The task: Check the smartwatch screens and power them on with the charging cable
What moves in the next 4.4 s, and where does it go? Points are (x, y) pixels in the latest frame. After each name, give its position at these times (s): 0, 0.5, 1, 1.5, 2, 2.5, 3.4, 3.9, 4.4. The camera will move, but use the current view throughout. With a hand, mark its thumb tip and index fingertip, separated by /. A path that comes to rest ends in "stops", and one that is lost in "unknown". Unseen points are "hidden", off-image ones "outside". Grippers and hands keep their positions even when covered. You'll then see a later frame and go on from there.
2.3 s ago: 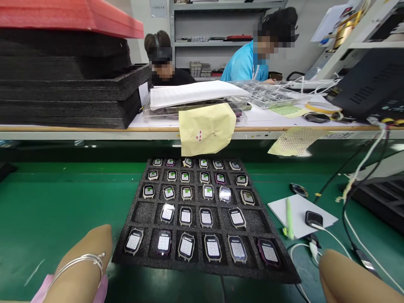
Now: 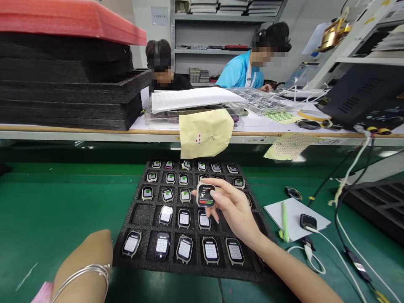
silver smartwatch: hidden hidden (146, 190) (182, 191) (179, 191) (178, 194) (180, 194) (137, 213) hidden
silver smartwatch: (206, 194) (192, 201) (198, 198) (212, 188) (209, 190) (210, 193) (212, 200) (250, 224) (250, 223)
right hand: (211, 191)/(203, 181) (196, 207)/(189, 185) (200, 207)/(195, 185) (214, 189)/(209, 173) (211, 199)/(206, 175) (214, 190)/(206, 179) (209, 214)/(206, 187) (251, 228)/(248, 215) (241, 227)/(232, 213)

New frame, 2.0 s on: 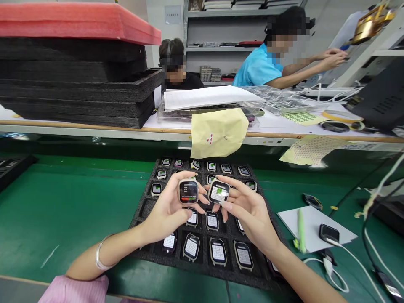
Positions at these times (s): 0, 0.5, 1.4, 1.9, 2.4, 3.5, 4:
silver smartwatch: (188, 191) (187, 194) (189, 194) (146, 209) hidden hidden hidden
silver smartwatch: (219, 192) (219, 195) (222, 202) (261, 230) stops
silver smartwatch: (176, 213) (176, 213) (176, 213) (176, 213) (176, 213) (196, 184) (200, 186)
silver smartwatch: (241, 226) (241, 226) (241, 226) (241, 226) (245, 224) (237, 189) (236, 185)
left hand: (199, 205)/(197, 176) (198, 201)/(196, 183) (201, 212)/(198, 180) (150, 215)/(156, 201) (165, 215)/(171, 205) (200, 197)/(197, 174) (196, 199)/(203, 175)
right hand: (222, 200)/(218, 175) (226, 192)/(218, 180) (221, 215)/(218, 188) (263, 235)/(260, 221) (252, 232)/(243, 217) (221, 198)/(221, 172) (228, 181)/(221, 173)

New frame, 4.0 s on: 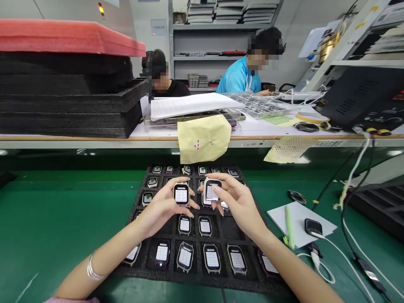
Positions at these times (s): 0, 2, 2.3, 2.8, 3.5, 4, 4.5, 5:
silver smartwatch: (181, 194) hidden hidden hidden (177, 209) (181, 208) (180, 206) (177, 205)
silver smartwatch: (213, 190) hidden hidden hidden (202, 198) (206, 201) (208, 198) (203, 198)

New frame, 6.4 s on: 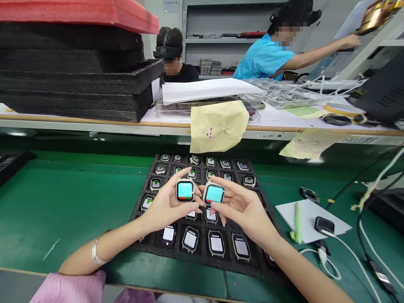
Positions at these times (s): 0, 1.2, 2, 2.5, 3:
silver smartwatch: (185, 190) hidden (178, 207) stops
silver smartwatch: (214, 194) hidden (239, 218) stops
silver smartwatch: (191, 215) (191, 211) (191, 162) (198, 176) (194, 190)
silver smartwatch: (211, 215) (210, 214) (249, 178) (226, 180) (227, 182)
left hand: (198, 204)/(193, 167) (192, 219)/(191, 207) (191, 179)/(192, 150) (200, 190)/(204, 167) (206, 204)/(206, 179)
right hand: (212, 202)/(209, 176) (213, 222)/(212, 210) (242, 197)/(245, 163) (224, 183)/(220, 163) (226, 177)/(220, 170)

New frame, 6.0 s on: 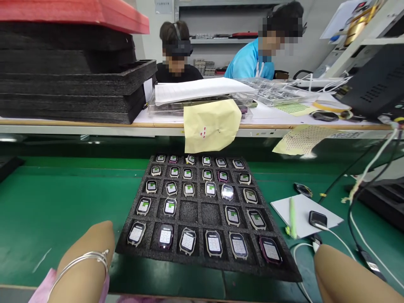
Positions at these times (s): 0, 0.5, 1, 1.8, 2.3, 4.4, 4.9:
silver smartwatch: hidden hidden (149, 198) (188, 200) (185, 195) (187, 203) (187, 203)
silver smartwatch: hidden hidden (207, 184) (214, 188) (213, 186) (212, 203) (212, 203)

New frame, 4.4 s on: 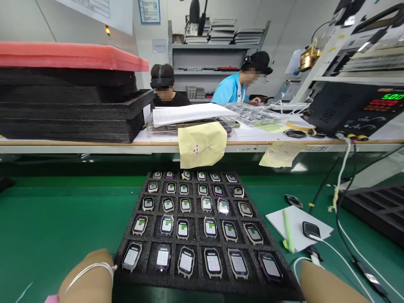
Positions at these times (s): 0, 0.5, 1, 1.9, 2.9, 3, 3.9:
silver smartwatch: (131, 257) (131, 257) (131, 257) (131, 257) (140, 231) (146, 221) (188, 186)
purple smartwatch: (270, 266) (270, 266) (270, 266) (270, 266) (259, 244) (261, 239) (213, 183)
black foam watch tray: (196, 224) (196, 224) (196, 224) (195, 214) (197, 209) stops

